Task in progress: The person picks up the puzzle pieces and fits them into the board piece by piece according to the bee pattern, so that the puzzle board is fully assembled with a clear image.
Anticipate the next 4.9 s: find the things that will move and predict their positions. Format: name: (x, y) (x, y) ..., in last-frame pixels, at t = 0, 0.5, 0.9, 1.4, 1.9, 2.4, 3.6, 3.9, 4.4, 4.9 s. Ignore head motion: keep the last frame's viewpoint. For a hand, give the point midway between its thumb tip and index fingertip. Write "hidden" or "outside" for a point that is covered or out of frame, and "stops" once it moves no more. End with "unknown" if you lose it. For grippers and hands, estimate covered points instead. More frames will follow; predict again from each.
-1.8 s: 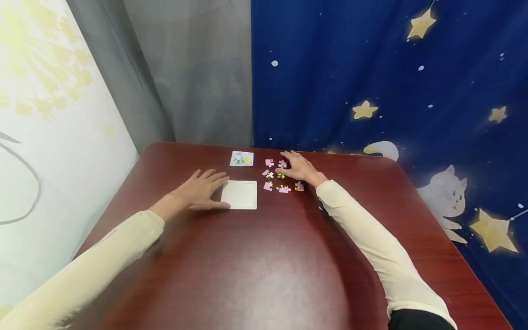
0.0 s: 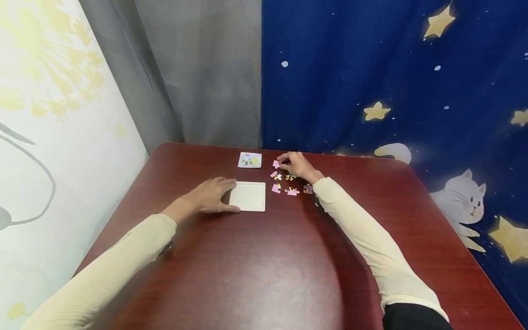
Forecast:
pink corner puzzle piece: (276, 164) (273, 165) (266, 170) (255, 177) (245, 185) (240, 188) stops
right hand: (274, 163) (269, 164) (263, 170) (252, 177) (243, 185) (238, 188) (236, 188) (236, 187) (236, 186) (252, 175)

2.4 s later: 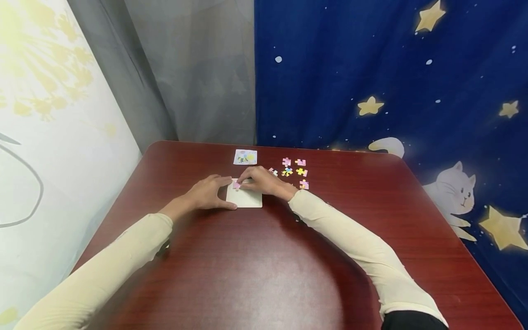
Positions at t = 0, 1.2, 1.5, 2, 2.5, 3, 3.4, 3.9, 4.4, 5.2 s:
right hand: (234, 186) (232, 185) (232, 184) (232, 183) (248, 171) (268, 162) (279, 157) (281, 161) (279, 159) (276, 161)

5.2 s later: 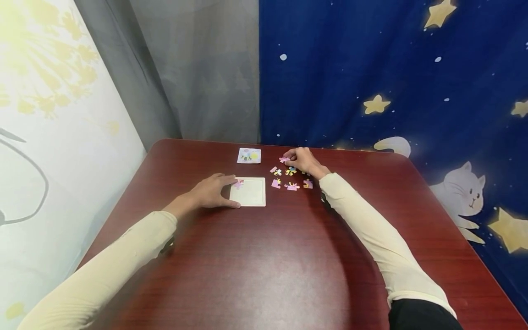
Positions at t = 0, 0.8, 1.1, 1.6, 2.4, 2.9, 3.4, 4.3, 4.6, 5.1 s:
pink edge puzzle piece: (284, 159) (277, 161) (271, 166) (263, 173) (251, 179) (246, 183) stops
right hand: (280, 160) (273, 162) (268, 168) (260, 173) (248, 181) (243, 184) (243, 186) (246, 182) (251, 177) (267, 168)

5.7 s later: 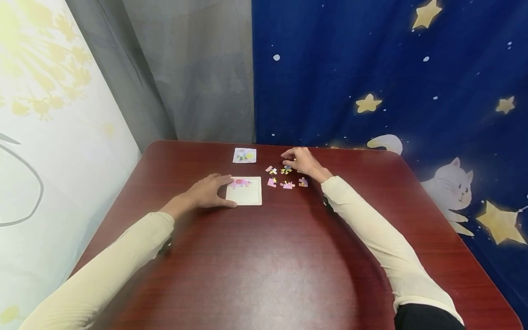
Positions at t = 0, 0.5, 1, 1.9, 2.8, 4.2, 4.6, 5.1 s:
pink corner puzzle piece: (300, 160) (300, 160) (299, 159) (299, 160) (298, 161) (275, 168) (267, 175) (258, 182)
right hand: (278, 159) (292, 156) (295, 158) (295, 159) (294, 159) (271, 170) (261, 176) (254, 182)

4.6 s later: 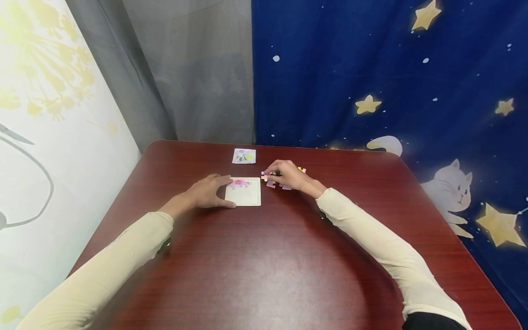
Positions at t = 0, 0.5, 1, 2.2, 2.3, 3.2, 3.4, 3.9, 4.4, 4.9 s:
pink corner puzzle piece: (266, 175) (257, 182) stops
right hand: (261, 176) (253, 182) (249, 184) (247, 184) (247, 184) (265, 170) (266, 170) (264, 169) (262, 170) (256, 173)

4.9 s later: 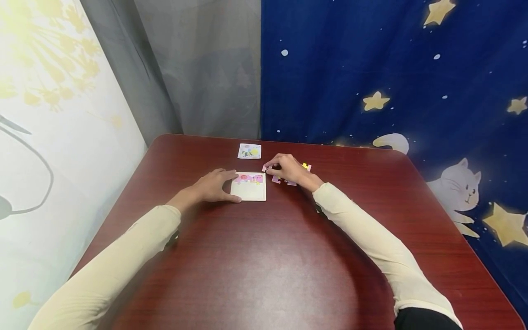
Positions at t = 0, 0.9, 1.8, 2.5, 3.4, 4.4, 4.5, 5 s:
pink puzzle piece with black and white markings: (267, 170) (251, 178) (240, 184) stops
right hand: (261, 169) (244, 181) (232, 186) (232, 187) (243, 179) (281, 164) (282, 164) (279, 167)

